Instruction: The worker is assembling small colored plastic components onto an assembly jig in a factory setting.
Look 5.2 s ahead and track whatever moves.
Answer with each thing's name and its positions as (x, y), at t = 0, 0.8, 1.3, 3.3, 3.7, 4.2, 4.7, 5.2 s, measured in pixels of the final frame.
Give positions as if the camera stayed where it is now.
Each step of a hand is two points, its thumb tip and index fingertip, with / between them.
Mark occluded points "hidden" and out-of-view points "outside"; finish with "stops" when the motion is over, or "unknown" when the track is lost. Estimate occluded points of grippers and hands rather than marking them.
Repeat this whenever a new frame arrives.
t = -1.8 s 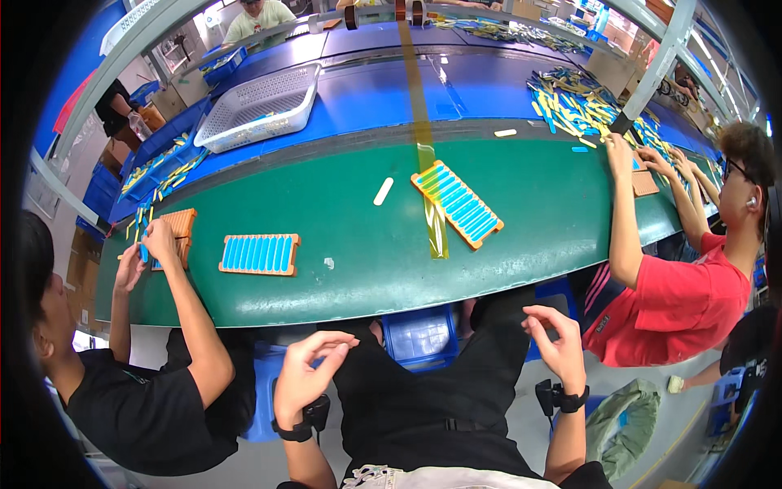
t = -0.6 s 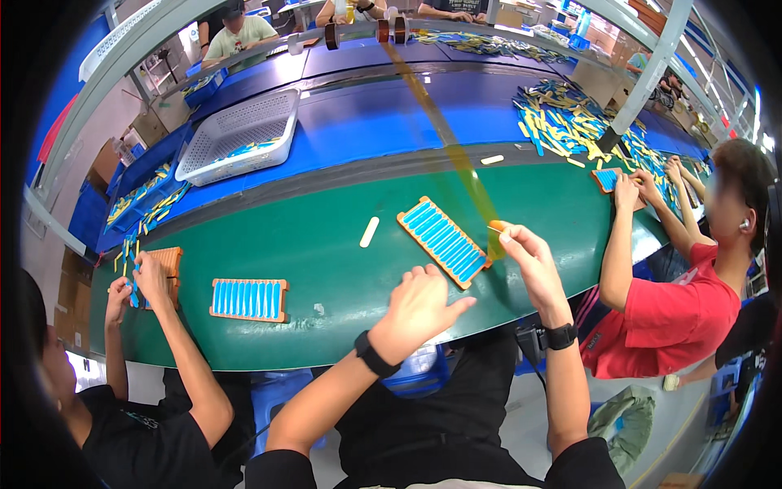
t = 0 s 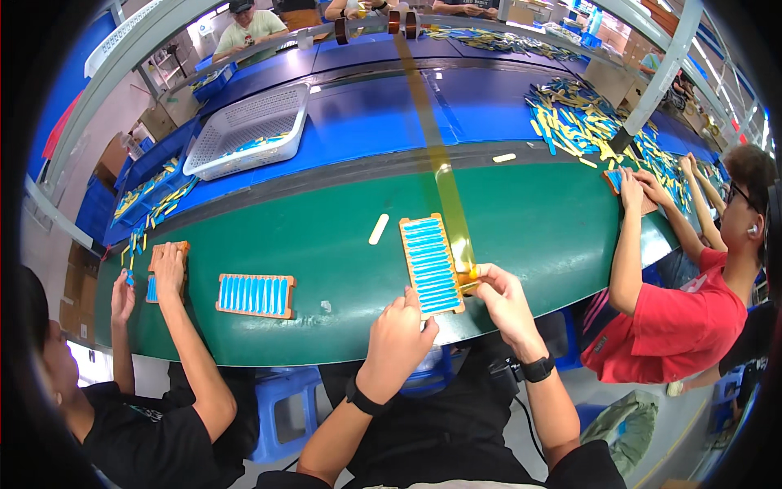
amber tape strip: (442, 171) (415, 179) (419, 187) stops
left hand: (430, 319)/(414, 293) (428, 294)/(427, 287) (431, 312)/(427, 303) (429, 316)/(421, 294) (430, 315)/(419, 292) (428, 318)/(425, 308) (427, 331)/(436, 314) (423, 330)/(433, 316)
right hand: (473, 287)/(463, 276) (433, 299)/(432, 292) (440, 314)/(444, 307) (442, 315)/(447, 298) (444, 312)/(457, 286) (448, 314)/(446, 307) (452, 316)/(446, 308) (452, 300)/(442, 297)

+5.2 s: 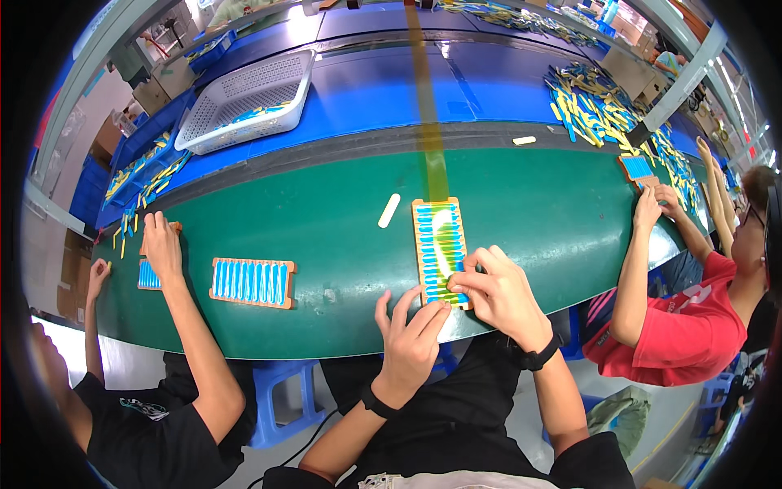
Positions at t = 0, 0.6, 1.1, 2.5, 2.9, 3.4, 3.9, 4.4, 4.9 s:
orange slotted jig: (441, 251) (441, 251) (441, 251) (443, 244) (442, 227) (446, 243) (446, 243) (443, 225) (507, 197)
amber tape strip: (435, 171) (433, 166) (424, 162) (428, 126) (435, 113) (435, 104) (425, 110) (406, 118) (399, 177)
row of blue plastic pieces: (441, 251) (441, 251) (441, 251) (443, 247) (447, 230) (439, 226) (433, 225) (409, 245) (404, 374)
left hand: (434, 321)/(446, 306) (433, 312)/(446, 295) (430, 305)/(446, 291) (437, 293)/(421, 263) (450, 290)/(417, 245) (430, 253)/(426, 261) (410, 193)/(419, 195) (407, 181)/(413, 187) (408, 327)/(410, 318)
right hand: (467, 291)/(457, 288) (459, 268)/(452, 263) (456, 245)/(451, 243) (440, 172)/(436, 177) (453, 160)/(441, 158) (450, 162)/(437, 156) (434, 198)/(430, 178) (424, 240)/(422, 208) (489, 211)/(511, 190)

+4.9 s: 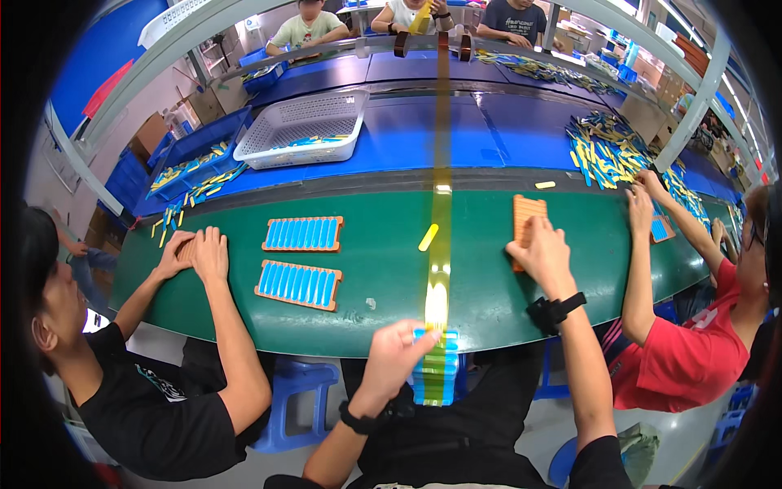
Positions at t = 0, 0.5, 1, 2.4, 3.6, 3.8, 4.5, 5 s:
orange slotted jig: (529, 232) (559, 226) stops
orange slotted jig: (298, 285) (298, 285) (298, 285) (298, 285) (452, 307) stops
row of blue plastic pieces: (435, 366) (438, 379) (432, 377) (449, 378) (447, 373) (446, 365) (449, 335) (449, 331)
flat blue and cream plastic piece: (429, 237) (429, 237) (404, 191) stops
left hand: (438, 336)/(440, 330) (436, 370)/(441, 360) (427, 365)/(430, 344) (446, 361)/(452, 362) (440, 364)/(450, 366) (439, 363)/(451, 366) (442, 359)/(453, 368) (443, 357)/(452, 370)
right hand: (514, 246)/(534, 228) (447, 254)/(449, 228) (402, 213)/(408, 185) (487, 316)/(503, 285) (476, 286)/(476, 232) (475, 287)/(476, 230) (464, 348)/(453, 307) (461, 330)/(452, 293)

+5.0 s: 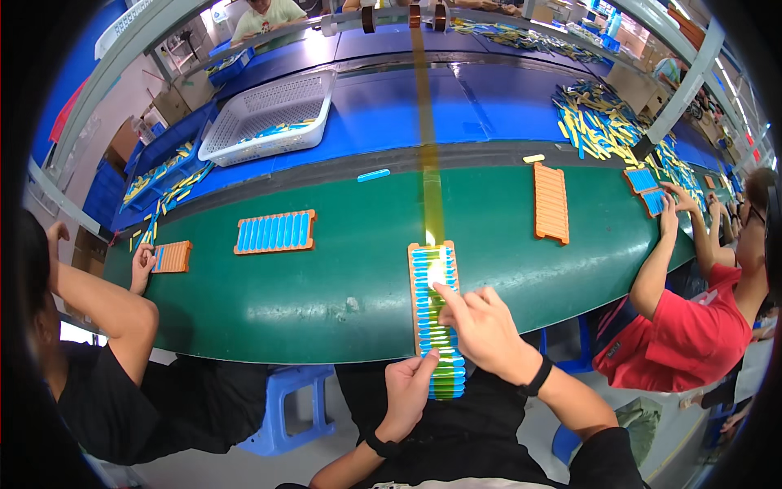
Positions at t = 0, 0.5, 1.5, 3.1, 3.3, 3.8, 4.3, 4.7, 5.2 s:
orange slotted jig: (435, 297) (435, 297) (327, 307) (247, 280) stops
orange slotted jig: (275, 232) (275, 232) (275, 232) (454, 271) (451, 272) (451, 274) (439, 303) stops
amber tape strip: (431, 198) (429, 187) (399, 169) (423, 155) (418, 174) (444, 182) (440, 198) (438, 194) (431, 199)
row of blue plastic pieces: (439, 324) (440, 323) (407, 317) (437, 297) (419, 330) (460, 374) (444, 362) (440, 327) (438, 324)
left hand: (434, 352)/(445, 365) (436, 351)/(449, 360) (397, 361)/(405, 337) (423, 230)/(433, 229) (423, 302)/(428, 298) (459, 369)/(465, 367) (438, 363)/(446, 365) stops
right hand: (451, 324)/(437, 286) (444, 238)/(439, 206) (358, 327)/(329, 288) (457, 334)/(482, 298) (461, 329)/(482, 298) (472, 261)/(466, 208) (472, 290)/(461, 229) (464, 283)/(466, 236) (462, 303)/(453, 265)

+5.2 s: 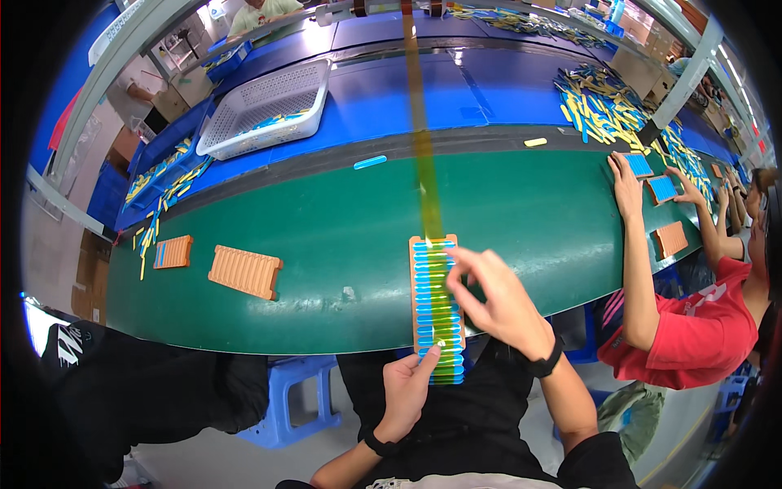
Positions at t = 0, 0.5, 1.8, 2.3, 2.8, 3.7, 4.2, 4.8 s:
orange slotted jig: (436, 291) (436, 291) (385, 255) (314, 199) stops
amber tape strip: (426, 183) (429, 184) (418, 152) (413, 149) (438, 146) (431, 111) stops
row of blue plastic pieces: (437, 313) (439, 312) (418, 303) (411, 301) (447, 298) (452, 283) stops
left hand: (436, 349)/(447, 352) (437, 351)/(448, 353) (409, 355)/(411, 338) (404, 359)/(408, 342) (446, 308)/(453, 288) (434, 281)/(374, 250) (413, 298)/(390, 268) (434, 290)/(410, 262)
right hand: (462, 292)/(451, 252) (464, 342)/(440, 311) (417, 329)/(407, 283) (379, 224)/(379, 185) (458, 283)/(445, 259) (496, 250)/(502, 227) (457, 262)/(463, 243) (471, 258)/(477, 241)

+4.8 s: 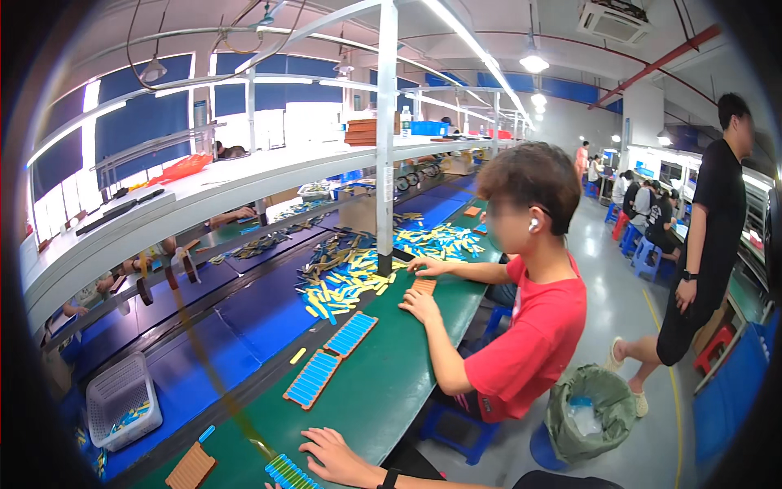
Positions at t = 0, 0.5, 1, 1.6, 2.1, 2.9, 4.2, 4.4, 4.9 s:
orange slotted jig: (313, 378) (313, 378) (313, 378) (313, 378) (313, 378) (313, 378) (313, 378) (313, 378) (299, 418)
amber tape strip: (214, 373) (214, 373) (214, 373) (214, 373) (214, 373) (214, 373) (214, 373) (214, 373) (223, 389)
row of blue plastic pieces: (291, 474) (291, 474) (291, 474) (291, 474) (291, 474) (291, 474) (291, 474) (291, 474) (309, 486)
left hand: outside/(276, 485) outside/(291, 488) outside outside outside outside/(262, 445) (269, 478)/(266, 462) (300, 470)/(257, 453) (285, 454)/(287, 449)
right hand: (311, 460)/(305, 448) (311, 458)/(304, 447) (316, 458)/(307, 447) (275, 437)/(269, 427) (204, 346)/(223, 353) outside/(251, 480) (307, 452)/(267, 445) (333, 382)/(299, 354) (314, 430)/(297, 386)

